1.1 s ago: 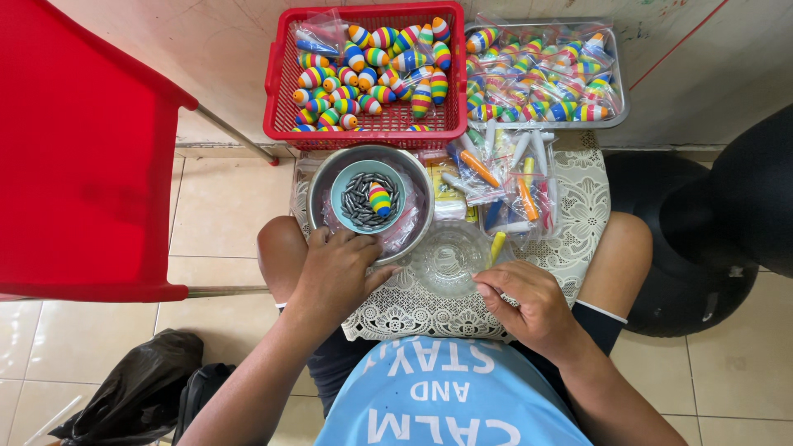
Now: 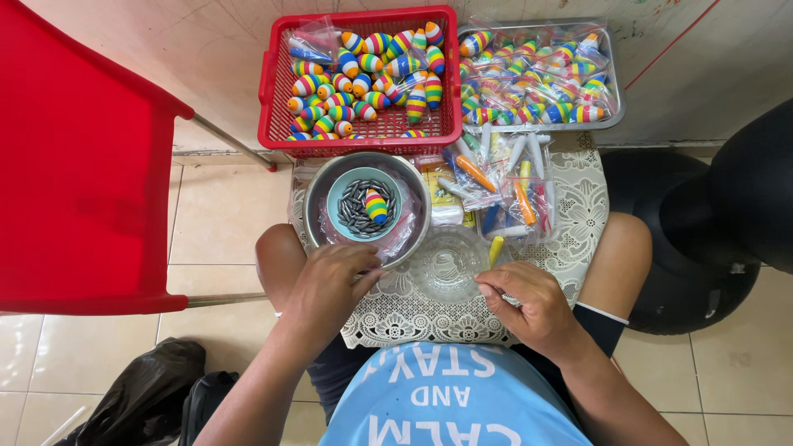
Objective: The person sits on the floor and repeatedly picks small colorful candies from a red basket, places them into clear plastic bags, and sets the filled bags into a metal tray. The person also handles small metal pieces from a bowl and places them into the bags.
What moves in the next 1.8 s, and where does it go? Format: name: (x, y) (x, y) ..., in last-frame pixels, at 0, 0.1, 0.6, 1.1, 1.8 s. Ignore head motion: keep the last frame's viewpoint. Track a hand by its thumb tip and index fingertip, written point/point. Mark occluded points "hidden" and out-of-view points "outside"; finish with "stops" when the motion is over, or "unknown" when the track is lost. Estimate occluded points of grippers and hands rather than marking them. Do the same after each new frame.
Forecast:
small clear plastic zip bag: (375, 253) (373, 254) (351, 211) (410, 237) (430, 239)
left hand: (385, 270)/(381, 267) (377, 269)/(373, 264) (341, 216)/(347, 213) (399, 237)/(397, 242) (406, 236)/(411, 232)
right hand: (483, 285)/(471, 282) (483, 285)/(471, 282) (482, 281)/(466, 278) (416, 270)/(413, 261) (455, 245)/(446, 236)

